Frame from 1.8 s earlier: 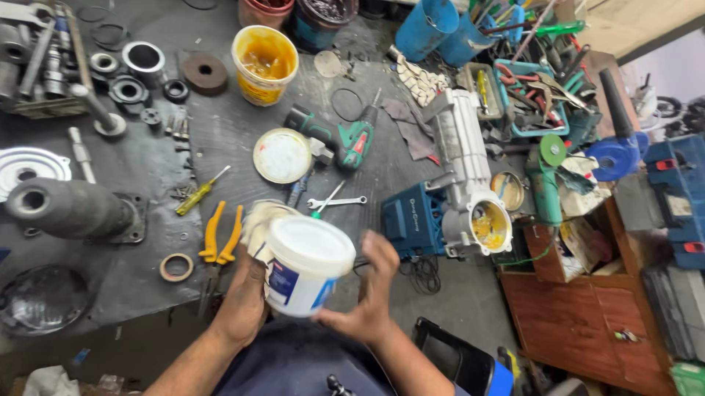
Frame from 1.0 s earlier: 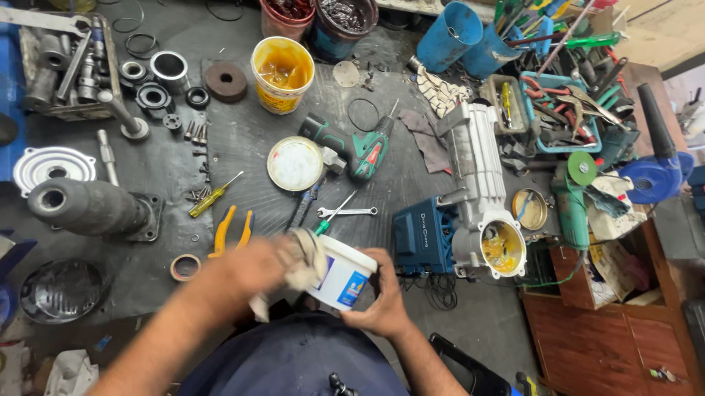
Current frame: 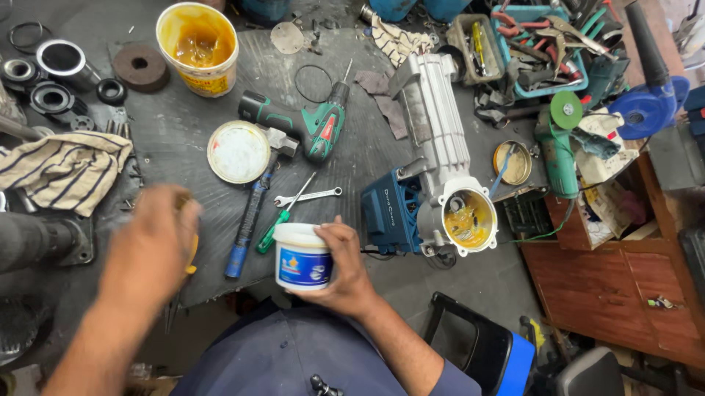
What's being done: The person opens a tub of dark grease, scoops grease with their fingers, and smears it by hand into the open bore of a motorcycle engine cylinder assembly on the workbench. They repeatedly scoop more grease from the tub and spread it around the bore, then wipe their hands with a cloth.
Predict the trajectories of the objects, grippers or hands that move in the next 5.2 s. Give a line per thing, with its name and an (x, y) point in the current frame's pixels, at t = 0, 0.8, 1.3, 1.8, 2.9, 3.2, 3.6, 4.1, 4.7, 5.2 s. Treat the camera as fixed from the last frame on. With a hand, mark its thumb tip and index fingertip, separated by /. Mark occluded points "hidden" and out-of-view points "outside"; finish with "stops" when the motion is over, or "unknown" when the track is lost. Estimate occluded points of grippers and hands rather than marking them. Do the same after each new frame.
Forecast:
white grease tub lid: (302, 233) (294, 238) (302, 234) (301, 230) (292, 241) (302, 234) (295, 234) (303, 230) (286, 205) (225, 196)
yellow screwdriver: (190, 223) (246, 279) hidden hidden hidden hidden hidden hidden hidden hidden
left hand: (197, 208)/(182, 195) (263, 278)/(265, 259) (280, 260)/(283, 244) (282, 258)/(282, 225) (279, 273)/(282, 244) (278, 272)/(278, 236) (254, 275)/(272, 238) (256, 256)/(270, 240) (242, 223)/(244, 204) (191, 200)/(186, 198)
right hand: (295, 287)/(319, 228) (288, 292)/(313, 228) (297, 285)/(322, 230) (303, 280)/(320, 228) (303, 285)/(316, 221) (289, 279)/(311, 223) (295, 283)/(311, 216) (302, 282)/(315, 214) (303, 289)/(317, 222) (306, 286)/(320, 223)

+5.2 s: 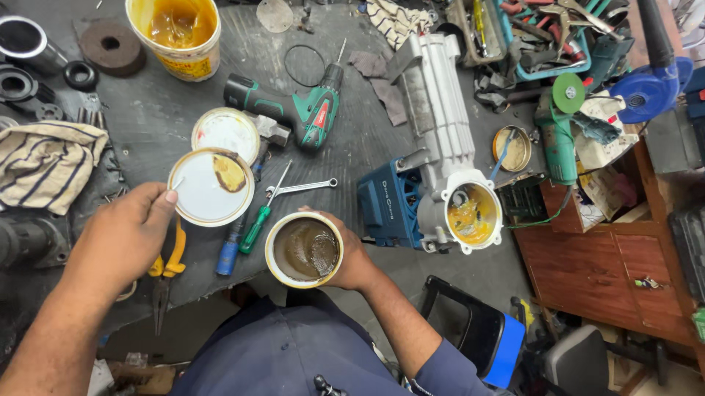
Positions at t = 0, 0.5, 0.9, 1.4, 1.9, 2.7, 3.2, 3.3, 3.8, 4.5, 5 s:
white grease tub lid: (210, 187) (191, 172) (186, 168) stops
left hand: (173, 193)/(168, 191) (183, 215)/(175, 190) (308, 324)/(299, 243) (321, 322)/(305, 244) (319, 327)/(318, 267) (279, 313)/(295, 273) (260, 314)/(281, 258) (251, 314)/(277, 262) (258, 301)/(269, 243) (291, 309)/(292, 285) (285, 301)/(288, 276)
right hand: (299, 279)/(313, 214) (297, 265)/(319, 210) (290, 267)/(319, 213) stops

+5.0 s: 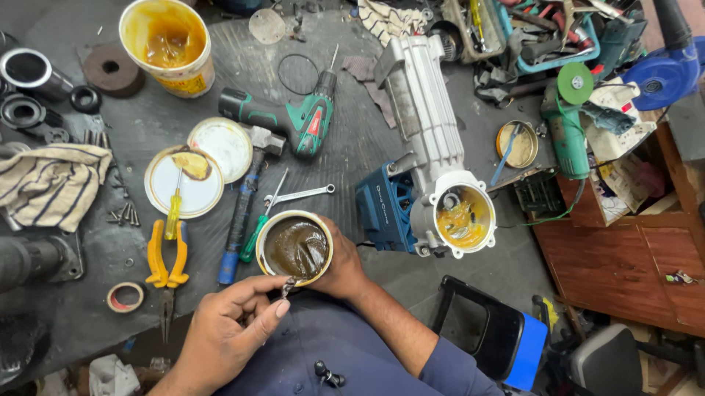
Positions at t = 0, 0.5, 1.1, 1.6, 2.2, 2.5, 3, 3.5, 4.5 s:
white and blue grease tub: (294, 249) (293, 254) (288, 270) (284, 274) (290, 263) (297, 257) (364, 343) (573, 198) (358, 109)
left hand: (283, 310)/(286, 285) (277, 295)/(275, 243) (277, 325)/(279, 244) (280, 335)/(282, 267) (196, 291)/(269, 294) (155, 293)/(261, 290) (130, 289)/(312, 306) (404, 266)/(443, 229) (422, 332)/(380, 263)
right hand: (289, 277)/(316, 216) (288, 281)/(310, 224) (287, 281)/(307, 245) (285, 283)/(301, 252) (281, 282)/(314, 240) (282, 279)/(302, 233) (391, 331)/(410, 267) (549, 261)/(561, 166) (366, 176)/(377, 41)

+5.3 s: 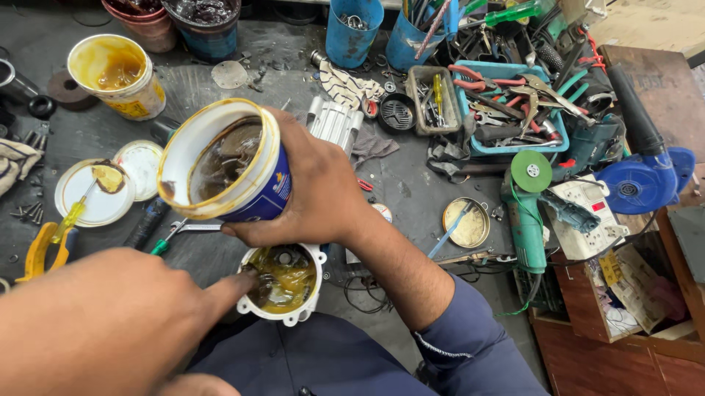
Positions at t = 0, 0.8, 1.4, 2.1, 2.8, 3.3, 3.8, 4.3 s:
white and blue grease tub: (226, 163) (239, 151) (296, 173) (321, 261) (273, 327) (279, 359) (327, 336) (432, 186)
left hand: (212, 393)/(234, 284) outside/(255, 292) (194, 385)/(230, 287) (123, 360)/(222, 232) outside/(288, 265) outside/(278, 347) (63, 395)/(255, 370) (277, 386)/(286, 273)
right hand: (231, 227)/(251, 107) (236, 210)/(276, 103) (268, 234)/(326, 140) (313, 233)/(349, 210) (297, 311)/(303, 368) (312, 361)/outside (332, 314)/(366, 390) (374, 208)/(489, 178)

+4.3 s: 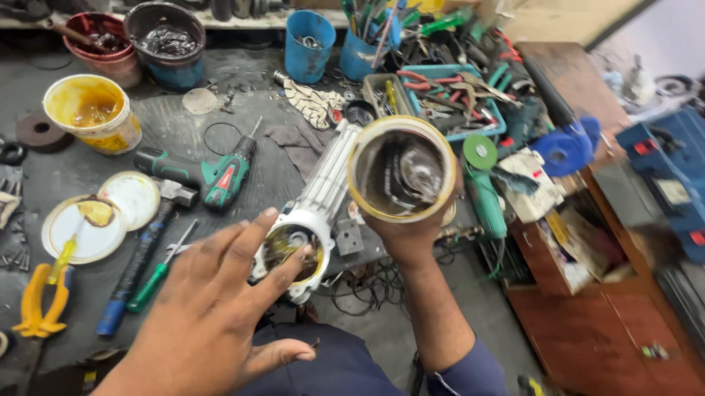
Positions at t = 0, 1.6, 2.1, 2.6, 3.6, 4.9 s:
white and blue grease tub: (401, 169) hidden hidden (287, 140) (279, 146) (303, 158)

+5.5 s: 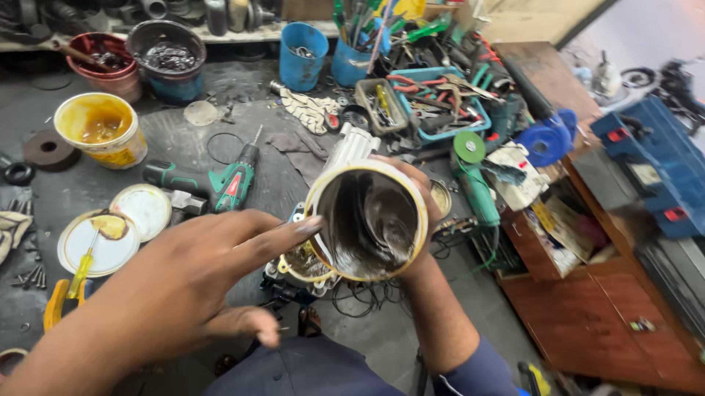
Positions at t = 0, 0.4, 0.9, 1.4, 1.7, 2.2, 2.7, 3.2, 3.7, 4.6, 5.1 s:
white and blue grease tub: (367, 220) (360, 269) (359, 268) (379, 219) (383, 154) (318, 148) (319, 137) (325, 130) stops
left hand: (283, 333)/(313, 218) (313, 365)/(341, 210) (273, 279)/(336, 251) (223, 264)/(329, 275) (316, 308)/(303, 253) (302, 309)/(281, 247) (355, 317)/(292, 233) (316, 300)/(296, 220) (404, 295)/(307, 242) (313, 327)/(330, 241) (277, 304)/(302, 226)
right hand: (346, 223)/(401, 179) (360, 257)/(411, 264) (372, 271)/(392, 285) (395, 218)/(431, 210) (354, 181)/(424, 129) (317, 201)/(329, 128) (301, 183)/(344, 102) (305, 172)/(350, 102) stops

